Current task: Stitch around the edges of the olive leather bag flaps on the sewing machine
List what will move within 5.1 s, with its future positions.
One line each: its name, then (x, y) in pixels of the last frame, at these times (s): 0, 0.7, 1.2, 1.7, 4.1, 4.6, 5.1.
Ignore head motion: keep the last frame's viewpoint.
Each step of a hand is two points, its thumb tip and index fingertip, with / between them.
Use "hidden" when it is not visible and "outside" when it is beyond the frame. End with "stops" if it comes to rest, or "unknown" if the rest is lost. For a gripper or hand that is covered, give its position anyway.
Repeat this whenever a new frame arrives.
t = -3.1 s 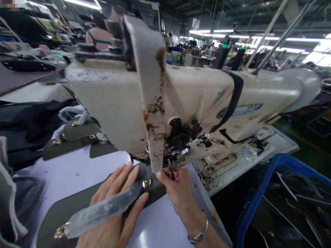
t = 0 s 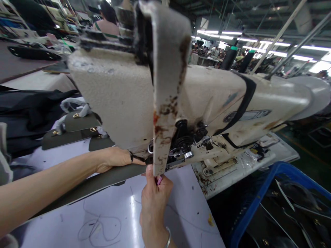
olive leather bag flap with wrapped handle: (88, 187) (125, 200) (150, 209) (158, 208) (132, 155) (132, 155) hidden
olive leather bag flap with wrapped handle: hidden hidden hidden hidden outside outside (83, 216)
pink thread snips: (159, 180) (165, 178) (169, 177) (174, 174) hidden hidden (149, 222)

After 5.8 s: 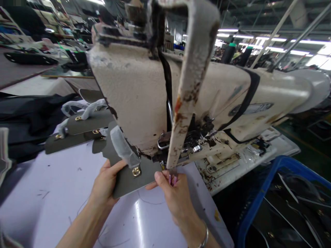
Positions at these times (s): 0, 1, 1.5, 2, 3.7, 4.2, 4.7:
olive leather bag flap with wrapped handle: (129, 164) (125, 155) (125, 156) (111, 149) (92, 202) (102, 203) (139, 189)
pink thread snips: (172, 179) (172, 177) (169, 179) (162, 176) (172, 183) (177, 179) (178, 173)
left hand: (134, 159)/(128, 151) (131, 148)/(124, 138) (131, 147)/(124, 142) (127, 150)/(118, 146) (137, 203)/(125, 184) unknown
right hand: (158, 172)/(151, 191) (157, 166)/(147, 179) (156, 165)/(148, 180) (153, 165)/(151, 181) (161, 174)/(168, 195) (163, 171)/(173, 187) (166, 170)/(173, 185)

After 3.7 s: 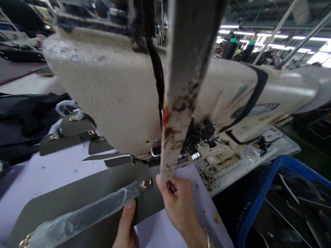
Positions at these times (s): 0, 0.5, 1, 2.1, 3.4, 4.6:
olive leather bag flap with wrapped handle: (110, 159) (110, 159) (110, 159) (116, 158) (104, 93) hidden
olive leather bag flap with wrapped handle: (88, 207) (98, 208) (138, 191) (133, 192) (133, 192) (133, 198)
pink thread snips: (171, 187) (176, 183) (177, 176) (137, 173) (180, 185) (184, 175)
right hand: (159, 178)/(166, 199) (161, 174)/(172, 191) (164, 173)/(172, 189) (142, 163)/(126, 165) (171, 179)/(172, 192) (165, 182)/(165, 180)

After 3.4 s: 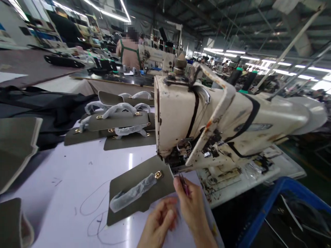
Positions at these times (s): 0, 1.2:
olive leather bag flap with wrapped handle: (141, 189) (138, 195)
pink thread snips: (185, 186) (189, 177)
left hand: (173, 211)/(177, 213) (163, 190)/(171, 201)
right hand: (177, 179)/(177, 193) (173, 181)/(172, 180)

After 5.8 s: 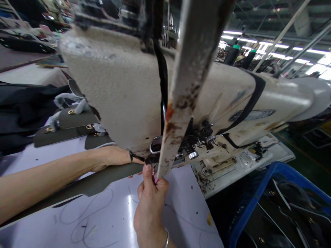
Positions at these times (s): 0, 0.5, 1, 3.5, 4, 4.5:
olive leather bag flap with wrapped handle: (88, 186) (96, 208) (134, 206) (156, 212) (158, 212) (152, 211)
pink thread snips: (156, 179) (159, 182) (167, 179) (179, 188) stops
right hand: (148, 165)/(143, 183) (149, 165)/(141, 175) (151, 167)/(148, 178) (161, 195)/(165, 204) (165, 193)/(162, 198) (163, 191)/(167, 201)

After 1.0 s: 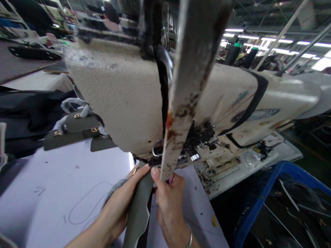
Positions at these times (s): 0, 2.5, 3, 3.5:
olive leather bag flap with wrapped handle: (139, 207) (160, 212) (162, 212) (156, 212)
pink thread snips: (171, 180) (182, 189) stops
right hand: (154, 168)/(152, 179) (165, 196)/(169, 205) (169, 194)/(166, 199) (167, 192)/(171, 202)

